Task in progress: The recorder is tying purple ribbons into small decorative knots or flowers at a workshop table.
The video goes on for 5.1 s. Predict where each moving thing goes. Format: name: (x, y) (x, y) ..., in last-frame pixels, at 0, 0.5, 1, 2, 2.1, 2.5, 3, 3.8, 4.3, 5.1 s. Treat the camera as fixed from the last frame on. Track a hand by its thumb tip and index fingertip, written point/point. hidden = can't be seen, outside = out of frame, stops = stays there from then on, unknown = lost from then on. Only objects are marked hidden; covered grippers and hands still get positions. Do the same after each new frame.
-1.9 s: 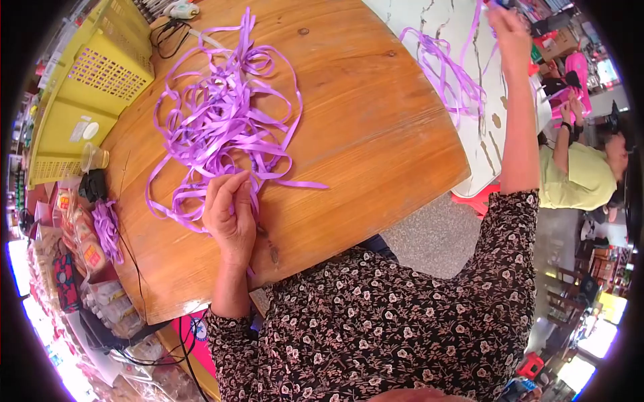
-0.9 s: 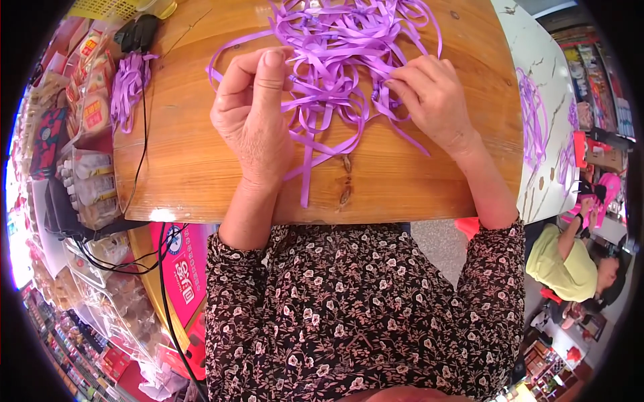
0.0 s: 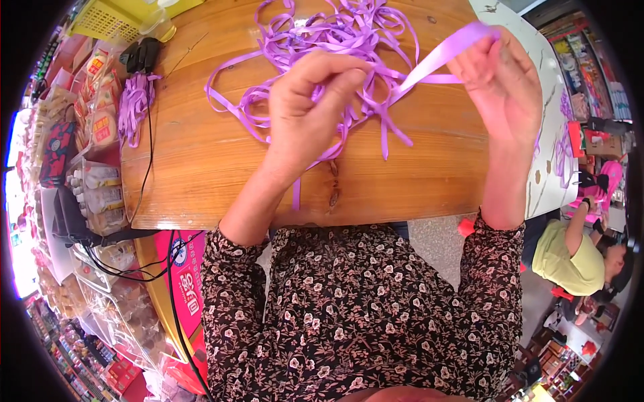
purple ribbon with clasp: (428, 65) (470, 86) (394, 71) (403, 97) (404, 96) (401, 99) (403, 85) (394, 96) (381, 113) (392, 99)
left hand: (358, 82)/(362, 64) (441, 102)/(441, 88) (310, 94)/(313, 76) (395, 96)/(399, 98) (394, 99)/(395, 98) (394, 95)/(394, 91) (394, 95)/(397, 83) (394, 98)/(396, 96) (376, 105)/(377, 102) (388, 96)/(385, 92)

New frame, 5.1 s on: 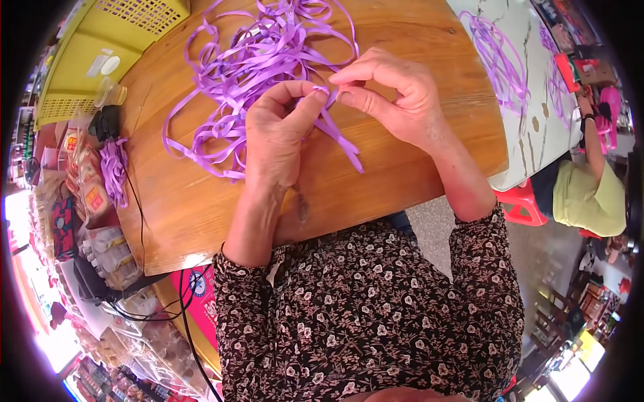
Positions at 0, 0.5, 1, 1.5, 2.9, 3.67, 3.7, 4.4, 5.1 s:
purple ribbon with clasp: (323, 96) (332, 91) (330, 91) (335, 97) (337, 97) (328, 87) (325, 83) (304, 81) (362, 77)
left hand: (319, 94)/(317, 89) (330, 96)/(327, 92) (324, 98)/(323, 90) (330, 101)/(333, 95) (331, 101)/(332, 96) (311, 93)/(314, 89) (309, 93)/(314, 89) (95, 128)/(105, 115) (346, 84)/(346, 69)
right hand: (341, 96)/(337, 82) (345, 88)/(341, 86) (345, 89)/(336, 73) (349, 101)/(344, 95) (354, 98)/(343, 83) (344, 110)/(331, 77) (339, 113)/(325, 78) (388, 64)/(375, 59) (372, 73)/(358, 54)

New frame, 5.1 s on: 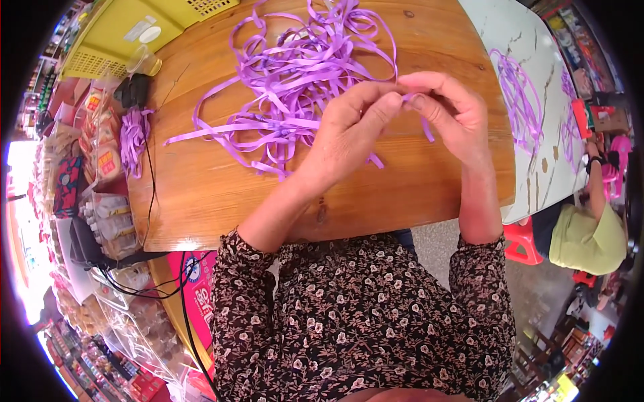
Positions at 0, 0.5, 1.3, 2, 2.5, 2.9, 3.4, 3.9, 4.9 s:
purple ribbon with clasp: (404, 99) (360, 104) (371, 113) (379, 124) (386, 100) (373, 101) (372, 105) (374, 120) (379, 112)
left hand: (389, 103)/(391, 89) (336, 96)/(333, 65) (363, 112)/(364, 110) (370, 113)/(368, 108) (376, 111)/(378, 103) (381, 113)/(380, 106) (369, 104)/(374, 103) (370, 121)/(371, 117) (378, 117)/(378, 109)
right hand: (414, 98)/(406, 78) (400, 106)/(392, 93) (389, 115)/(382, 111) (394, 132)/(381, 123) (400, 117)/(384, 93) (386, 114)/(377, 96) (381, 116)/(373, 95) (386, 127)/(380, 103) (403, 121)/(406, 119)

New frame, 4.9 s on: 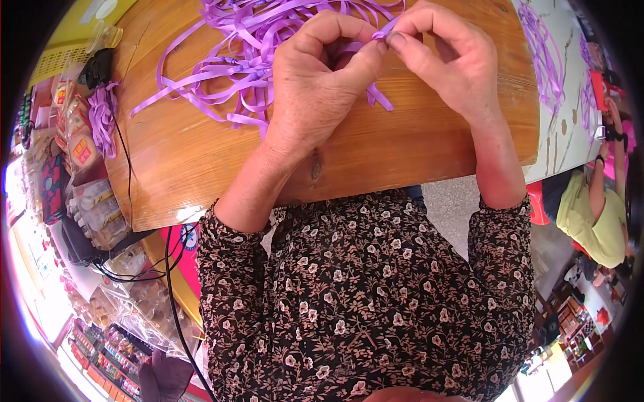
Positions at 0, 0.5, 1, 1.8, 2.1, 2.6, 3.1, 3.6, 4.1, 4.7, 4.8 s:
purple ribbon with clasp: (379, 37) (378, 35) (377, 30) (369, 34) (378, 35) (380, 33) (377, 35) (365, 38) (361, 38) (386, 23) (374, 11)
left hand: (379, 46)/(378, 36) (378, 49)/(376, 37) (365, 36)/(364, 26) (363, 37)/(366, 33) (367, 44)/(372, 36) (371, 44)/(369, 36) (363, 42)/(366, 38) (352, 37)/(349, 30) (352, 37)/(353, 36) (351, 51)/(348, 41) (296, 45)/(296, 34)
right hand: (416, 47)/(422, 44) (396, 31)/(396, 33) (392, 24)/(386, 28) (392, 41)/(388, 23) (399, 41)/(403, 33) (416, 44)/(417, 43) (387, 40)/(378, 5) (407, 39)/(397, 20) (385, 53)/(373, 25) (483, 7)/outside (546, 15)/outside

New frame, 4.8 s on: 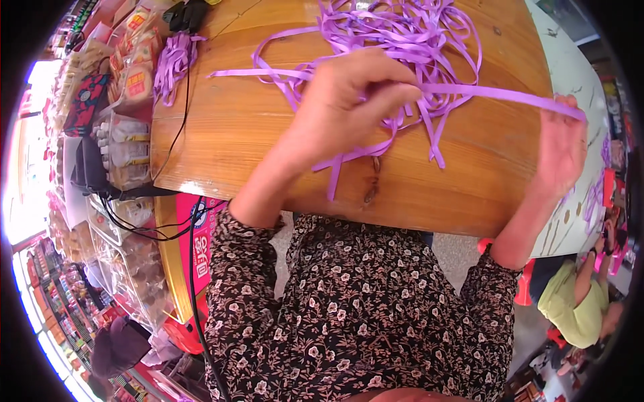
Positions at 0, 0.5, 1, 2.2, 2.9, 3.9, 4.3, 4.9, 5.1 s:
purple ribbon with clasp: (463, 90) (437, 86) (409, 116) (413, 66) (411, 121) (436, 138) (438, 147) (434, 135) (426, 130)
left hand: (410, 94)/(412, 86) (336, 82)/(340, 66) (401, 124)/(408, 115) (167, 94)/(170, 84) (293, 68)/(306, 53) (422, 132)/(430, 94) (423, 135)/(427, 135) (418, 141)/(418, 134) (415, 135)/(414, 120)
right hand: (576, 122)/(574, 108) (578, 108)/(578, 95) (416, 128)/(418, 94) (587, 151)/(586, 141) (566, 128)/(564, 111) (426, 151)/(430, 121) (434, 147)/(442, 133) (436, 143)/(440, 124) (428, 144)/(427, 111)

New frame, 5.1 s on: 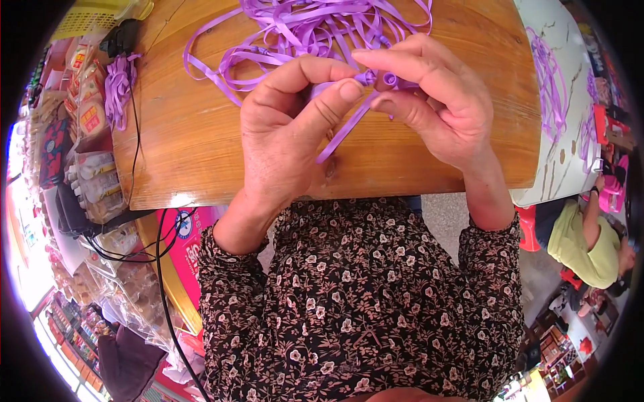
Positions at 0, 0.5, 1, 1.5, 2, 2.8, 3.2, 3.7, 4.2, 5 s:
purple ribbon with clasp: (368, 80) (376, 77) (381, 77) (384, 83) (393, 92) (394, 91) (388, 78) (405, 111) (387, 96) (391, 86)
left hand: (355, 89)/(351, 72) (351, 87)/(354, 68) (369, 87)/(364, 73) (360, 95)/(362, 78) (374, 101)/(378, 82) (375, 93)/(383, 81) (378, 85)/(374, 72) (391, 114)/(392, 94) (377, 101)/(380, 88) (380, 88)/(384, 83)
right hand: (377, 97)/(362, 57) (398, 86)/(400, 40) (394, 86)/(391, 67) (398, 88)/(394, 74) (405, 96)/(408, 78) (401, 98)/(400, 83) (399, 103)/(397, 58) (401, 118)/(409, 100) (405, 94)/(396, 142) (405, 95)/(395, 58)

